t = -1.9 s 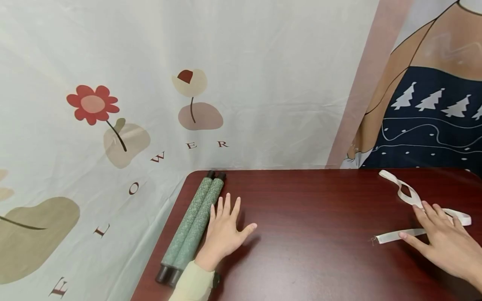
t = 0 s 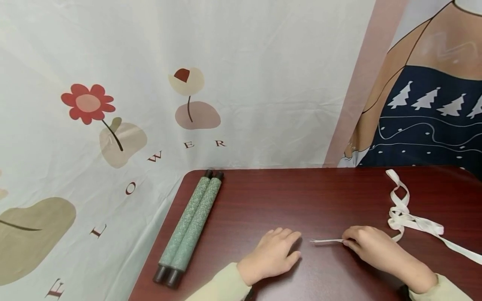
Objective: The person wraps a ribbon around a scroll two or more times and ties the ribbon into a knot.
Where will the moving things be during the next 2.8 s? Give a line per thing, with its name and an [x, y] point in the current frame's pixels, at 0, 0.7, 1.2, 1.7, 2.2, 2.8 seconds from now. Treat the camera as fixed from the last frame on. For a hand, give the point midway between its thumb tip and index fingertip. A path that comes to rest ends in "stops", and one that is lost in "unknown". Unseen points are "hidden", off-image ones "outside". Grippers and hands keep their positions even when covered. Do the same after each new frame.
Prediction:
white ribbon: [403, 220] [384, 223] [381, 225] [378, 220] [371, 238] [382, 236]
left hand: [295, 245] [288, 249] [271, 240] [257, 236] [241, 236] [228, 234]
right hand: [338, 244] [327, 248] [340, 251] [357, 247] [379, 243] [412, 239]

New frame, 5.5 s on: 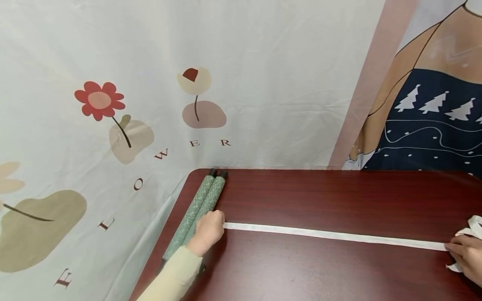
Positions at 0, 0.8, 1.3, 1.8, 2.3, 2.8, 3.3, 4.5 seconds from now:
green rolled scroll: [193, 219] [193, 219] [193, 219] [197, 227] [195, 225] [197, 222] [204, 213] [264, 224]
left hand: [209, 225] [212, 211] [202, 193] [199, 200] [195, 205] [196, 206] [201, 199] [255, 200]
right hand: [442, 250] [436, 253] [436, 253] [432, 246] [429, 245] [434, 247] [434, 249] [438, 252]

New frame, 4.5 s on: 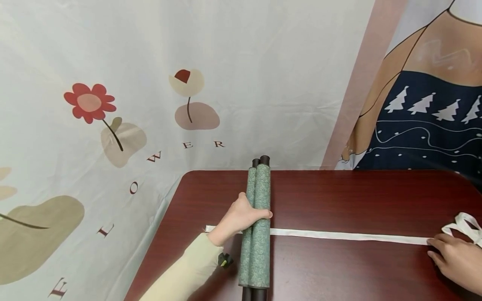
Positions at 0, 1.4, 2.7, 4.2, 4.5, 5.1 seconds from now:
green rolled scroll: [258, 226] [305, 238] stops
white ribbon: [374, 237] [374, 237] [372, 237] [351, 234] [345, 234] [332, 232]
left hand: [250, 202] [295, 214] [280, 218] [237, 224] [226, 220] [202, 216]
right hand: [427, 249] [426, 249] [426, 249] [420, 242] stops

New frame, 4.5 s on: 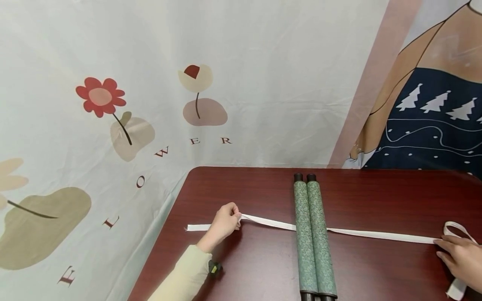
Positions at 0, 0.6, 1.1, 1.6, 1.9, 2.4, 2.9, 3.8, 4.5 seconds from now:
white ribbon: [352, 233] [340, 231] [334, 229] stops
left hand: [232, 216] [209, 212] [193, 209] [195, 208] [204, 206] [254, 221] [267, 230] [256, 215] [283, 201]
right hand: [433, 248] [434, 244] [435, 247] [429, 242] [425, 242] [392, 239] [374, 239] [376, 233] [356, 212]

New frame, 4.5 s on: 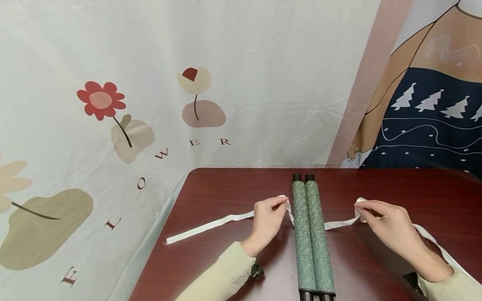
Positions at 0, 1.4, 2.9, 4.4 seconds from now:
white ribbon: [331, 225] [316, 209] stops
left hand: [282, 200] [315, 211] [309, 212] [306, 210]
right hand: [353, 210] [303, 193] [321, 212] [404, 203]

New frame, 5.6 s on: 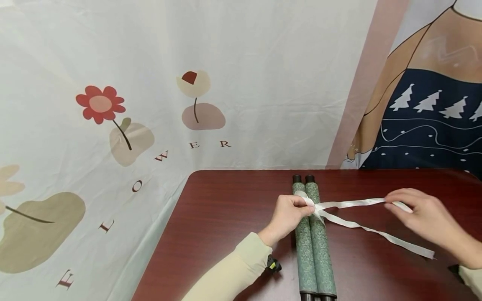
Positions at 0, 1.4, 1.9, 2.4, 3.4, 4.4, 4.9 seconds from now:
left hand: [310, 209] [310, 210] [301, 219] [304, 227] [311, 218] [302, 215] [298, 213]
right hand: [381, 205] [309, 210] [311, 210] [315, 215] [312, 217] [315, 220] [318, 220]

